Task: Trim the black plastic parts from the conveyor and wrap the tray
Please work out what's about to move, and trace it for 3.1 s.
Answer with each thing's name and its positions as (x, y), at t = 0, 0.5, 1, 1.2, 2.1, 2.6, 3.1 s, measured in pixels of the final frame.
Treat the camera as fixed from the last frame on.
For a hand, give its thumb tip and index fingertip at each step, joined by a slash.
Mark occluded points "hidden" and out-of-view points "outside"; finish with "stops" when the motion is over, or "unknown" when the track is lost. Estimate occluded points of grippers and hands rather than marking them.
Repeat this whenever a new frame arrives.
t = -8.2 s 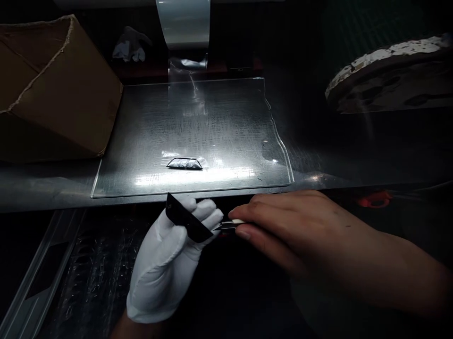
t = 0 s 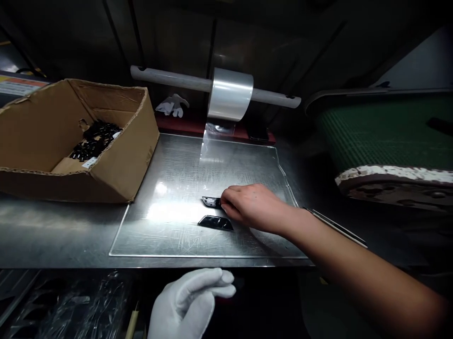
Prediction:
black trapezoid plastic part: (215, 223) (215, 223) (215, 223) (215, 223) (215, 223) (227, 222) hidden
slim trimming knife: (338, 228) (338, 228) (345, 224) (285, 214) (298, 222) (327, 226) (354, 230)
right hand: (227, 204)/(230, 208) (297, 211)/(292, 212) (343, 228)/(339, 224) (297, 222)/(293, 218) (314, 226)/(311, 226) (338, 224)/(325, 215) (245, 214)/(232, 212)

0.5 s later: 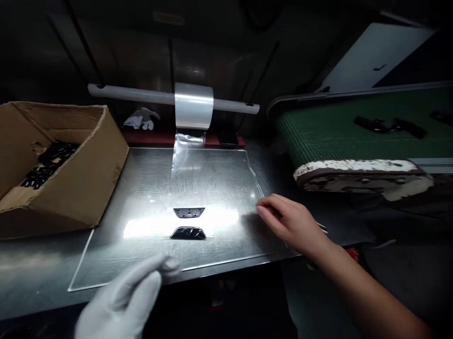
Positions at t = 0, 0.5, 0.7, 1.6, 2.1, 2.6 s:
black trapezoid plastic part: (188, 234) (188, 234) (188, 234) (188, 234) (202, 229) hidden
slim trimming knife: (322, 228) (310, 215) (254, 214) (267, 219) (294, 219) (317, 219)
right hand: (263, 210)/(261, 211) (306, 219)/(304, 215) (264, 221)/(261, 216) (279, 221)/(278, 222) (301, 216)/(291, 209) (219, 220)/(206, 219)

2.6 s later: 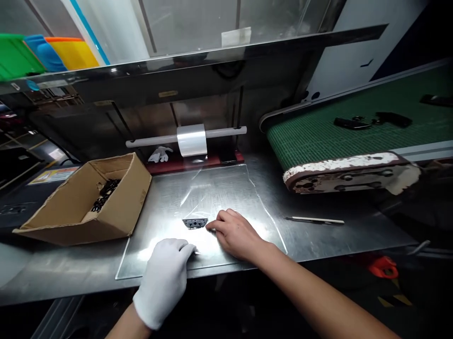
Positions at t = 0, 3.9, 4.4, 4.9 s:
black trapezoid plastic part: hidden (376, 113) (340, 118) (226, 289)
small black plastic sprue: hidden hidden (366, 108) (238, 280)
right hand: (217, 227)/(207, 227) (377, 116)/(363, 121) (349, 112)/(347, 117) (236, 272)/(246, 277)

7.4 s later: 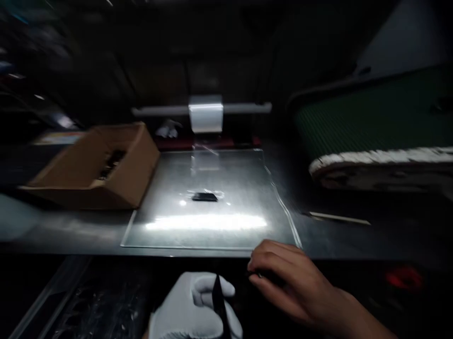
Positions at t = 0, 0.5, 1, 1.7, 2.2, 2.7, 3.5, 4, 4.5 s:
black trapezoid plastic part: (220, 306) (223, 294) (226, 282) (214, 294) (224, 309) (227, 313) (226, 311) (226, 314) (229, 318)
slim trimming knife: (337, 218) (337, 218) (317, 220) (223, 283) (233, 302) (236, 312) (253, 275) (234, 284) (237, 281)
right hand: (251, 274)/(246, 271) (134, 201)/(128, 184) (322, 224)/(310, 216) (231, 294)/(218, 284) (248, 310)/(238, 309) (250, 318)/(233, 312) (268, 289)/(246, 269) (249, 294)/(230, 273) (250, 289)/(233, 270)

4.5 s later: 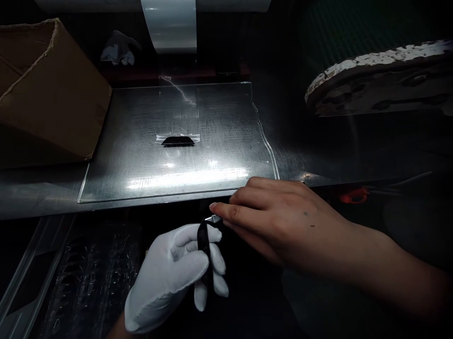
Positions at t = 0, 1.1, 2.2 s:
black trapezoid plastic part: (205, 251) (176, 223) (177, 223)
slim trimming knife: (216, 219) (214, 226) (212, 228)
left hand: (215, 249)/(222, 239) (169, 220)/(176, 203) (179, 224)/(179, 206)
right hand: (228, 223)/(211, 209) (225, 231)/(216, 226) (225, 232)/(228, 237)

